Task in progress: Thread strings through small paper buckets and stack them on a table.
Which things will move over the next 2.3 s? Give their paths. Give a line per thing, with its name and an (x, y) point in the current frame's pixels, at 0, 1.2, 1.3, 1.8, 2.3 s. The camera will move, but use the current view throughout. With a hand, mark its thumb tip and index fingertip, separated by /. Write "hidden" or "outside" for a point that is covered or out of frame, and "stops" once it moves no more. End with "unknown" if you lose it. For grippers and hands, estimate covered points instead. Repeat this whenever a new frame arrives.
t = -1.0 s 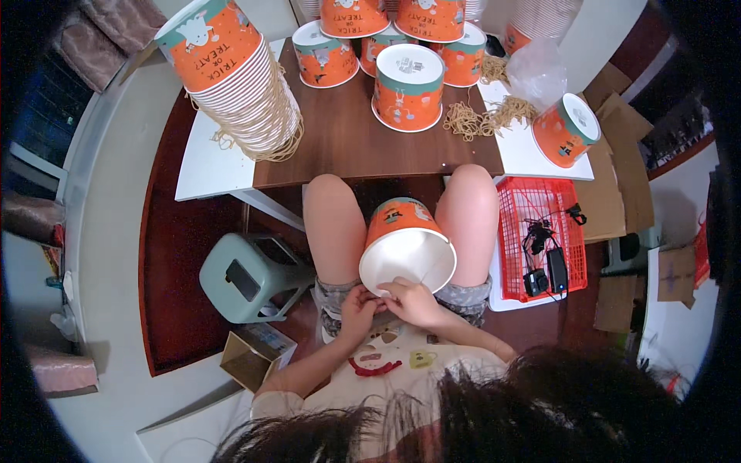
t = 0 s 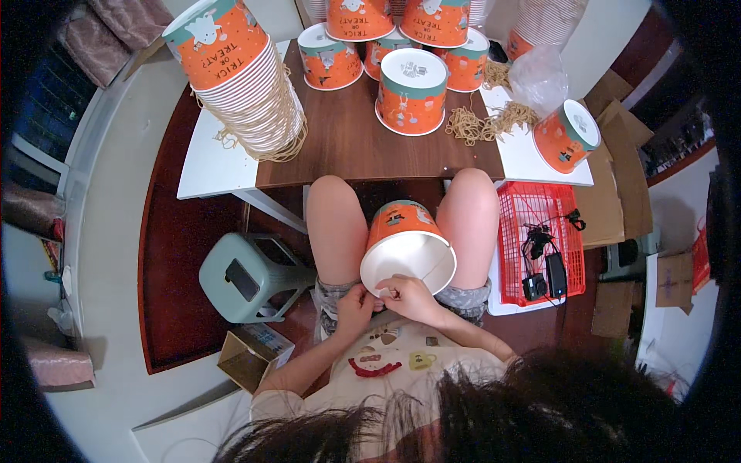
tan string: (426, 273) (412, 258) (414, 262) (412, 257) (411, 257)
left hand: (370, 291)/(374, 288) (382, 318)/(376, 314) (380, 319)/(373, 316) (375, 312)/(369, 309) (369, 306)/(365, 302)
right hand: (387, 296)/(381, 286) (401, 307)/(391, 291) (390, 316)/(380, 304) (389, 295)/(389, 292) (385, 288)/(386, 285)

